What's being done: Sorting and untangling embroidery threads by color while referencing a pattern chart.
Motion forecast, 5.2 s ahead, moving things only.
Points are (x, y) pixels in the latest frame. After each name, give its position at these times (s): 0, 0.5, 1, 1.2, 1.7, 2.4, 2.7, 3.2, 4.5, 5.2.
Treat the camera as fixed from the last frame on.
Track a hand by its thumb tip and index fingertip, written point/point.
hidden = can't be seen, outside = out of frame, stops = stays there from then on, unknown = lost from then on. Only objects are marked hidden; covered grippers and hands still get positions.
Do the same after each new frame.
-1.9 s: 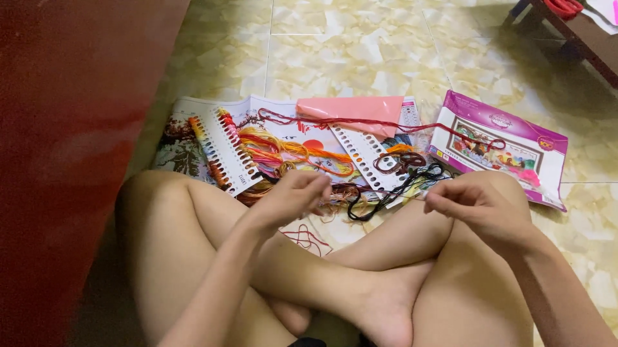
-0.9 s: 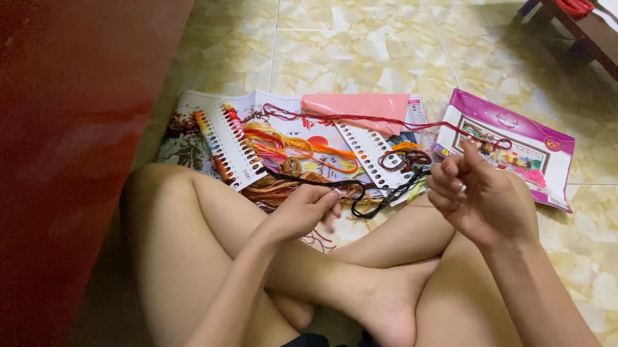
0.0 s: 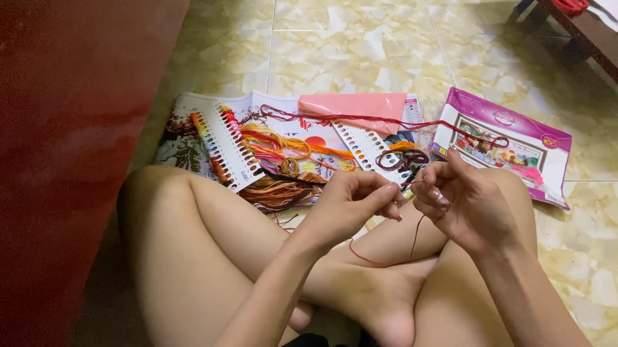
single red embroidery thread strand: (417, 231) (420, 231) (420, 234) (421, 234) (422, 237) (427, 237) (453, 237) (481, 215) (500, 190) (500, 198)
left hand: (393, 191)/(400, 201) (376, 173)/(383, 188) (406, 195)/(406, 193) (394, 186)/(397, 196) (387, 178)/(384, 205) (412, 186)/(411, 182) (437, 172)/(443, 183) (472, 158)/(473, 158) (426, 151)/(422, 149) (437, 165)/(429, 159)
right hand: (457, 148)/(435, 180) (459, 147)/(439, 183) (459, 148)/(437, 181) (442, 163)/(425, 187) (404, 198)/(400, 188) (430, 188)/(419, 191) (447, 188)/(433, 189) (491, 167)/(482, 171) (521, 142)/(516, 144) (518, 150)/(513, 153)

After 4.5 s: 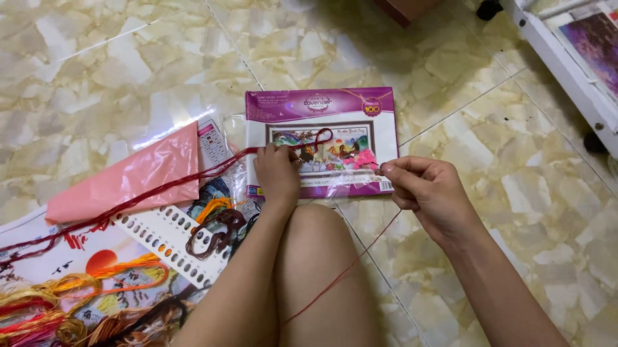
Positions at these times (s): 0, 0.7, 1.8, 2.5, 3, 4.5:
single red embroidery thread strand: (372, 244) (374, 252) (362, 258) (363, 257) (359, 257) (326, 256)
left hand: (299, 162)/(294, 162) (317, 172)/(306, 170) (311, 175)/(309, 169) (305, 170)/(311, 161) (310, 171)/(312, 163) (300, 168)/(303, 164)
right hand: (383, 171)/(379, 172) (383, 178)/(379, 180) (362, 176)/(360, 182) (365, 182)/(364, 186) (362, 176)/(362, 176) (329, 171)/(334, 173)

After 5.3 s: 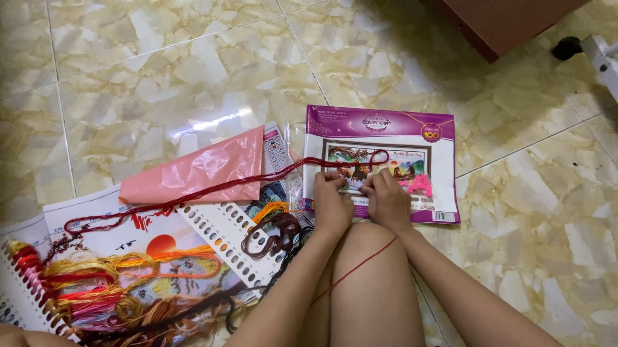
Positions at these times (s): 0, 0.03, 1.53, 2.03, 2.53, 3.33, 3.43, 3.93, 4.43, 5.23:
single red embroidery thread strand: (367, 260) (367, 260) (364, 258) (365, 259) (386, 239) (379, 236) (379, 236) (397, 242) outside outside
small embroidery needle: hidden hidden hidden hidden hidden hidden hidden (386, 162) (344, 256) outside
left hand: (348, 197)/(346, 186) (348, 196)/(347, 186) (348, 193)/(349, 190) (353, 194)/(352, 190) (376, 171)/(360, 159) (367, 181)/(364, 181) (370, 181)/(364, 180) (385, 171)/(385, 162) (326, 261)/(314, 212) outside
right hand: (362, 185)/(369, 189) (362, 186)/(369, 189) (361, 186)/(369, 188) (362, 188)/(370, 190) (426, 199)/(428, 206) (435, 209)/(433, 216) (436, 209)/(434, 216) (434, 189)/(431, 194) (386, 303)/(371, 307) outside

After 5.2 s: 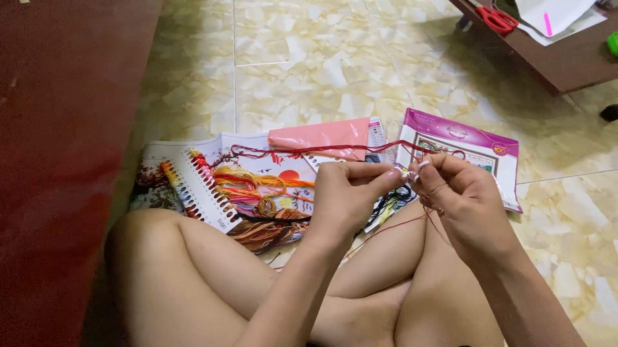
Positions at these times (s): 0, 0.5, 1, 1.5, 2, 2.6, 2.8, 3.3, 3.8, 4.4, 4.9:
single red embroidery thread strand: (406, 222) (401, 222) (397, 220) (397, 219) (397, 220) (397, 220) (396, 220) (400, 224) (403, 249) (420, 250) (394, 234)
small embroidery needle: (404, 173) (391, 174) (387, 175) (386, 175) (385, 176) (385, 175) (385, 175) (381, 172) (370, 174) (377, 196) (364, 182)
left hand: (396, 178)/(394, 171) (381, 176)/(392, 186) (377, 179)/(390, 190) (376, 178)/(388, 190) (376, 179)/(386, 192) (375, 180)/(386, 193) (376, 179)/(386, 193) (371, 176)/(380, 161) (356, 166)/(370, 169) (368, 193)/(376, 193) (355, 182)/(357, 179)
right hand: (426, 169)/(412, 169) (407, 188)/(402, 192) (402, 192)/(397, 197) (403, 192)/(399, 195) (401, 193)/(396, 197) (400, 193)/(395, 197) (400, 194)/(395, 197) (422, 182)/(409, 185) (396, 190)/(393, 199) (391, 208)/(389, 207) (365, 181)/(368, 172)

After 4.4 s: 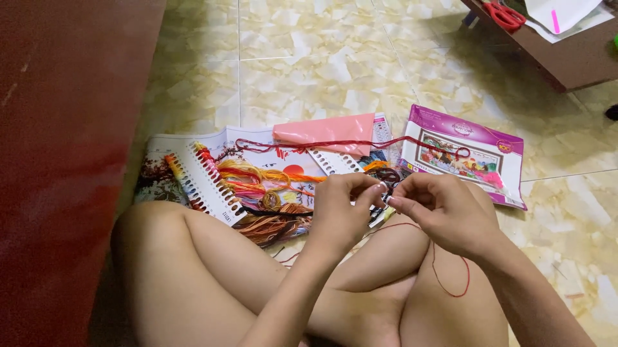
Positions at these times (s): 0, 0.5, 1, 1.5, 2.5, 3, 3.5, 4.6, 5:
single red embroidery thread strand: (432, 253) (404, 235) (406, 236) (410, 237) (411, 237) (413, 237) (414, 241) (425, 231) (430, 233)
small embroidery needle: (386, 193) (373, 178) (374, 173) (384, 174) (386, 174) (386, 180) (384, 181) (395, 183) (394, 176)
left hand: (377, 190)/(385, 190) (363, 177)/(365, 175) (363, 176)/(363, 172) (375, 177)/(376, 169) (376, 177)/(377, 169) (377, 184)/(380, 176) (375, 184)/(378, 178) (386, 186)/(385, 184) (382, 183)/(382, 183)
right hand: (401, 206)/(399, 206) (375, 176)/(378, 167) (389, 172)/(392, 167) (387, 173)/(390, 168) (388, 175)/(389, 171) (388, 186)/(391, 180) (384, 187)/(385, 180) (406, 191)/(400, 191) (407, 179)/(401, 182)

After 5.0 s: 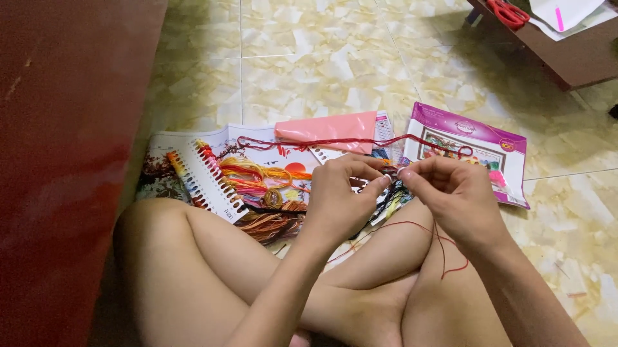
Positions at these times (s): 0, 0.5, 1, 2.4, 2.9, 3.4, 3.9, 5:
single red embroidery thread strand: (430, 231) (418, 226) (411, 226) (394, 224) (390, 226) (385, 227) (387, 226) (390, 225)
left hand: (382, 182)/(381, 182) (380, 183)/(384, 183) (375, 183)/(380, 181) (376, 173)/(379, 178) (378, 176)/(383, 180) (379, 178)/(385, 183) (378, 178)/(383, 180) (377, 169)/(382, 171)
right hand: (407, 178)/(401, 181) (401, 181)/(399, 179) (401, 187)/(399, 183) (393, 179)/(389, 188) (392, 177)/(389, 191) (390, 181)/(390, 194) (388, 179)/(390, 191) (390, 169)/(388, 177)

